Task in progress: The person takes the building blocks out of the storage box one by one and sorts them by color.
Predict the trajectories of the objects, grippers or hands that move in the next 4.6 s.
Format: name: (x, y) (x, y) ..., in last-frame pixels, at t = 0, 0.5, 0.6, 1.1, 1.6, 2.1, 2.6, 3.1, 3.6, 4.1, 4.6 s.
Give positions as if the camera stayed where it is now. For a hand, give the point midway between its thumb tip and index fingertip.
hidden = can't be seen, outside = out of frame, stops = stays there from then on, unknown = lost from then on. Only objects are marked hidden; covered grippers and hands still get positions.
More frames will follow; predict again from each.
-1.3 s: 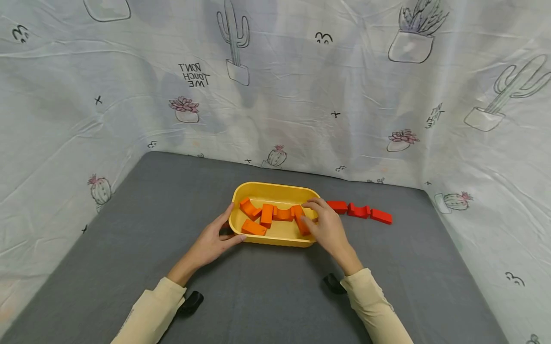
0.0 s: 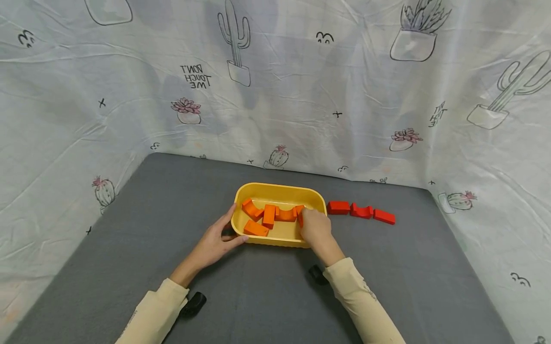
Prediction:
long flat orange block: (300, 216) (300, 215) (300, 213) (304, 213) (311, 217) (319, 215) (330, 213) (346, 209) (348, 215) (342, 224) (343, 224)
right hand: (300, 225) (299, 222) (300, 222) (306, 222) (312, 216) (324, 216) (337, 214) (352, 209) (354, 215) (345, 224) (344, 227)

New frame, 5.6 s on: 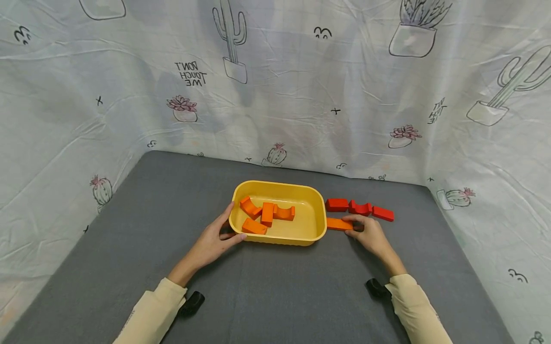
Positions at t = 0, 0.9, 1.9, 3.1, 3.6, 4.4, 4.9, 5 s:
orange arch block: (284, 213) (284, 213) (284, 213) (284, 213) (284, 214) (293, 211) (305, 209) (309, 208)
right hand: (343, 227) (329, 224) (298, 213) (281, 218) (282, 220) (293, 218) (307, 215) (310, 214)

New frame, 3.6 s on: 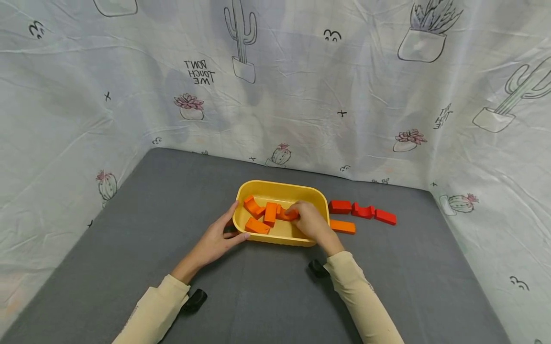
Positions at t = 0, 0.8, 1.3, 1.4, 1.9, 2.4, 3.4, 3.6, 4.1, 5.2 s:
orange arch block: (288, 214) (297, 212) (310, 210) (313, 210) (331, 210) (350, 216) (372, 230) stops
right hand: (286, 220) (297, 218) (311, 216) (313, 215) (332, 215) (351, 222) (375, 233) (374, 234) (373, 234) (375, 226)

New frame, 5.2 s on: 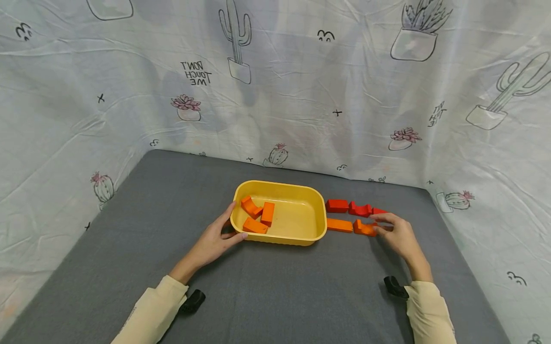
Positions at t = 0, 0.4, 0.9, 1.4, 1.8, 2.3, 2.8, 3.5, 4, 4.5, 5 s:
orange rectangular block: (268, 214) (268, 214) (268, 214) (268, 214) (268, 214) (268, 214) (268, 214) (268, 214) (268, 214) (272, 205) (273, 204)
right hand: (372, 224) (365, 220) (350, 215) (335, 213) (326, 212) (309, 217) (286, 225) (272, 229) (258, 230) stops

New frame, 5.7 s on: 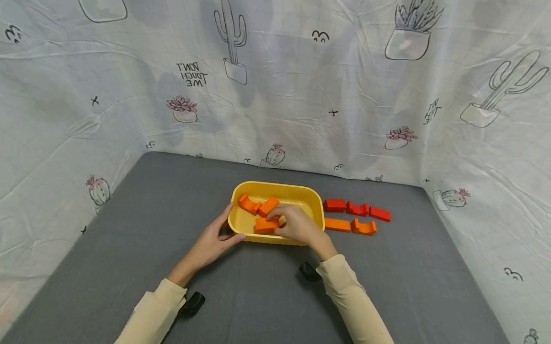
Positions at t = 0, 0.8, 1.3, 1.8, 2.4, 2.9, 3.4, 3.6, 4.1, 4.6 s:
orange rectangular block: (267, 225) (293, 218) (311, 214) (330, 212) (365, 219) (379, 221) (390, 223) (393, 226) (390, 230) (390, 231)
right hand: (267, 228) (293, 221) (313, 217) (333, 215) (369, 222) (384, 224) (396, 226) (398, 229) (394, 232) (393, 234)

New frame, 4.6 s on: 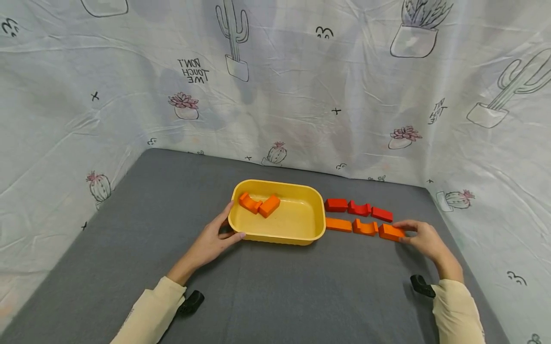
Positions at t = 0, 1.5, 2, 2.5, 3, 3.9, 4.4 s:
right hand: (396, 235) (364, 225) (347, 218) (318, 209) (288, 208) (267, 207) (267, 213)

